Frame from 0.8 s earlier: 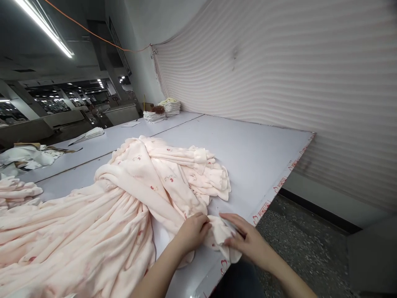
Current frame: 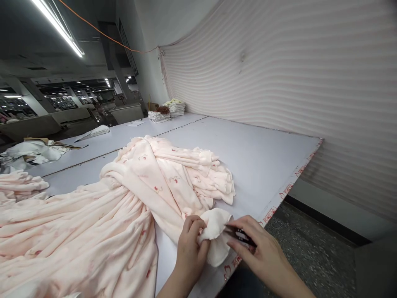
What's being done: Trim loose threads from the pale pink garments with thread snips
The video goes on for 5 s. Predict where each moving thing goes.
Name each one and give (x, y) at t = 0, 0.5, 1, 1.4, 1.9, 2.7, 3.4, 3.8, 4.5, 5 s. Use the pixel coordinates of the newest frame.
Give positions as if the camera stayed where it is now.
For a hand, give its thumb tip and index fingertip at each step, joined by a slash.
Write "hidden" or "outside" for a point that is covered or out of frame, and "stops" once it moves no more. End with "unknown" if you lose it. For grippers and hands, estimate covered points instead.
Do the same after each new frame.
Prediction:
black thread snips: (239, 235) (230, 227) (215, 234) (210, 233) (209, 236) (199, 214) (222, 205) (218, 201) (201, 201) (205, 202)
pale pink fleece garment: (185, 199) (182, 196) (176, 205) (173, 210) (169, 210) (158, 212) (157, 212) hidden hidden hidden
pale pink fleece garment: hidden hidden hidden hidden hidden (182, 196) (179, 189) (180, 188) (172, 186) (171, 184)
left hand: (201, 240)/(208, 233) (204, 237)/(208, 230) (201, 229)/(208, 236) (198, 236)/(202, 242) (194, 235)/(198, 234) (163, 237)/(157, 248) (186, 214)/(186, 210) (189, 215)/(191, 218) (187, 203)/(192, 205) (190, 201)/(196, 204)
right hand: (230, 238)/(227, 226) (221, 236)/(216, 222) (205, 235)/(203, 231) (202, 228)/(204, 235) (200, 237)/(196, 235) (197, 216)/(198, 211) (209, 205)/(206, 194) (208, 200)/(209, 201) (193, 201)/(193, 201) (195, 200)/(192, 203)

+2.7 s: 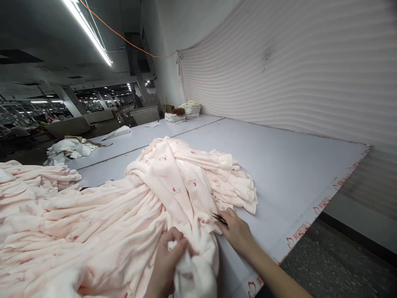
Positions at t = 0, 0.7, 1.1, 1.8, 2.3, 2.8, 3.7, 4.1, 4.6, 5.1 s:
black thread snips: (220, 219) (248, 213) (244, 209) (225, 206) (228, 208) (225, 207) (241, 196) (235, 196) (237, 205) (229, 198)
pale pink fleece garment: (202, 199) (200, 192) (202, 191) (193, 188) (193, 186) (193, 184) (187, 189) hidden hidden hidden
pale pink fleece garment: hidden hidden hidden hidden hidden hidden (218, 205) (210, 193) (209, 193) (201, 186)
left hand: (187, 240)/(180, 250) (208, 219)/(208, 214) (212, 220)/(215, 224) (210, 207)/(214, 210) (213, 205)/(218, 209) (212, 202)/(219, 206) (188, 204)/(186, 203) (211, 203)/(214, 204) (212, 204)/(215, 204) (208, 197)/(211, 197)
right hand: (218, 222)/(219, 217) (234, 212)/(230, 200) (232, 206)/(232, 207) (216, 205)/(215, 206) (218, 205)/(214, 208) (218, 208)/(212, 207) (234, 194)/(232, 197) (227, 194)/(230, 199) (228, 203)/(224, 205) (221, 199)/(217, 195)

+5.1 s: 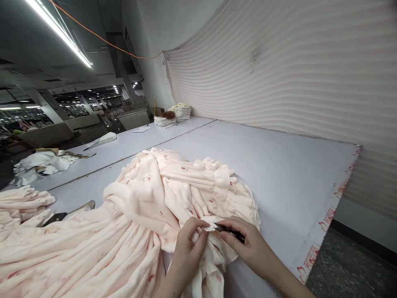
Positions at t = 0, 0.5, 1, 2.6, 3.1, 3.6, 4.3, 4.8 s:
black thread snips: (230, 231) (232, 231) (218, 227) (235, 186) (236, 187) (236, 202) (231, 202) (231, 204)
pale pink fleece garment: (195, 215) (195, 215) (187, 210) (184, 215) (177, 207) (177, 207) hidden hidden
left hand: (204, 230)/(208, 228) (207, 230)/(209, 231) (204, 224)/(203, 226) (204, 251)/(205, 241) (215, 200)/(220, 202) (210, 205)/(217, 198) (216, 202)/(217, 198) (219, 201)/(223, 203)
right hand: (220, 233)/(215, 225) (223, 232)/(217, 226) (208, 226)/(207, 228) (226, 185)/(230, 192) (229, 185)/(234, 191) (228, 201)/(223, 200) (220, 200)/(217, 201) (223, 206)/(219, 202)

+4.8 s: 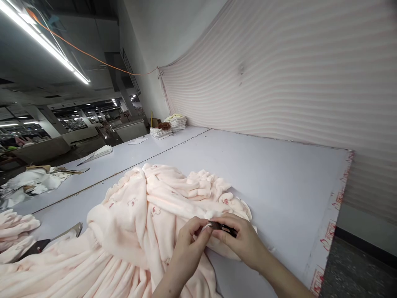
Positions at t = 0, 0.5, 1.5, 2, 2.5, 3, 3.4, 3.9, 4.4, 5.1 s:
black thread snips: (223, 228) (253, 229) (250, 243) (232, 237) (231, 236) (234, 241) (253, 232) (259, 239) (251, 223) (242, 246)
pale pink fleece garment: (183, 211) (184, 220) hidden hidden hidden hidden hidden hidden hidden hidden
pale pink fleece garment: hidden (223, 224) (210, 219) (199, 220) (198, 224) (198, 226) (206, 233) (195, 235) hidden hidden
pale pink fleece garment: hidden hidden hidden hidden hidden hidden hidden (229, 230) (226, 230) (213, 220)
left hand: (210, 225)/(215, 226) (188, 208)/(191, 212) (213, 241)/(219, 237) (218, 225)/(221, 237) (221, 237)/(222, 235) (221, 234)/(221, 239) (206, 225)/(202, 232) (218, 242)/(224, 244) (229, 246)/(224, 220) (212, 240)/(217, 242)
right hand: (215, 231)/(211, 226) (245, 229)/(243, 225) (241, 242)/(234, 240) (223, 234)/(219, 226) (224, 232)/(221, 238) (226, 239)/(223, 240) (240, 232)/(235, 224) (257, 240)/(244, 222) (242, 216)/(245, 234) (237, 247)/(227, 233)

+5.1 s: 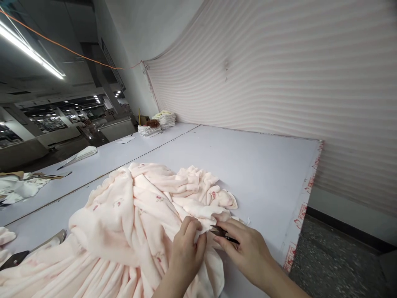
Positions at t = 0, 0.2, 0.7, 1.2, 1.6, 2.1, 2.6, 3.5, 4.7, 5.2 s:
black thread snips: (225, 234) (227, 233) (228, 231) (227, 229) (224, 213) (216, 221) (216, 226) (268, 235) (232, 231) (241, 235)
pale pink fleece garment: (198, 214) (198, 213) (196, 213) (196, 213) (191, 218) (186, 216) (185, 217) (163, 246) (160, 251) (160, 251)
left hand: (198, 232)/(202, 233) (198, 234)/(204, 236) (199, 234)/(205, 237) (199, 235)/(205, 238) (200, 223)/(202, 223) (198, 219)/(201, 222) (196, 219)/(198, 221) (157, 263)/(159, 256) (220, 232)/(225, 231) (211, 241)/(218, 239)
right hand: (220, 235)/(211, 224) (218, 232)/(212, 227) (217, 228)/(212, 227) (216, 231)/(212, 230) (216, 206)/(214, 213) (204, 219)/(200, 222) (207, 227)/(203, 218) (256, 237)/(250, 223) (220, 233)/(220, 229) (232, 237)/(227, 234)

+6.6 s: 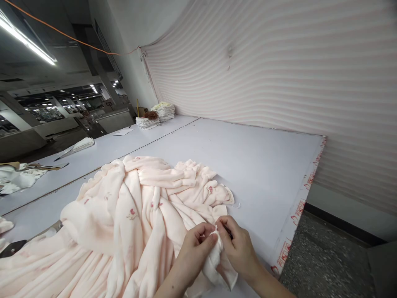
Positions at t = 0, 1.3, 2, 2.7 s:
black thread snips: (228, 232) (228, 208) (224, 222) (217, 215)
pale pink fleece garment: (202, 232) (178, 227) hidden hidden
pale pink fleece garment: hidden (205, 213) (202, 212) (195, 215)
left hand: (218, 235)/(218, 234) (216, 234)/(212, 225) (199, 227)/(209, 226) (204, 213)/(202, 214)
right hand: (221, 226)/(218, 228) (221, 205)/(225, 217) (216, 224)/(214, 230) (207, 217)/(206, 214)

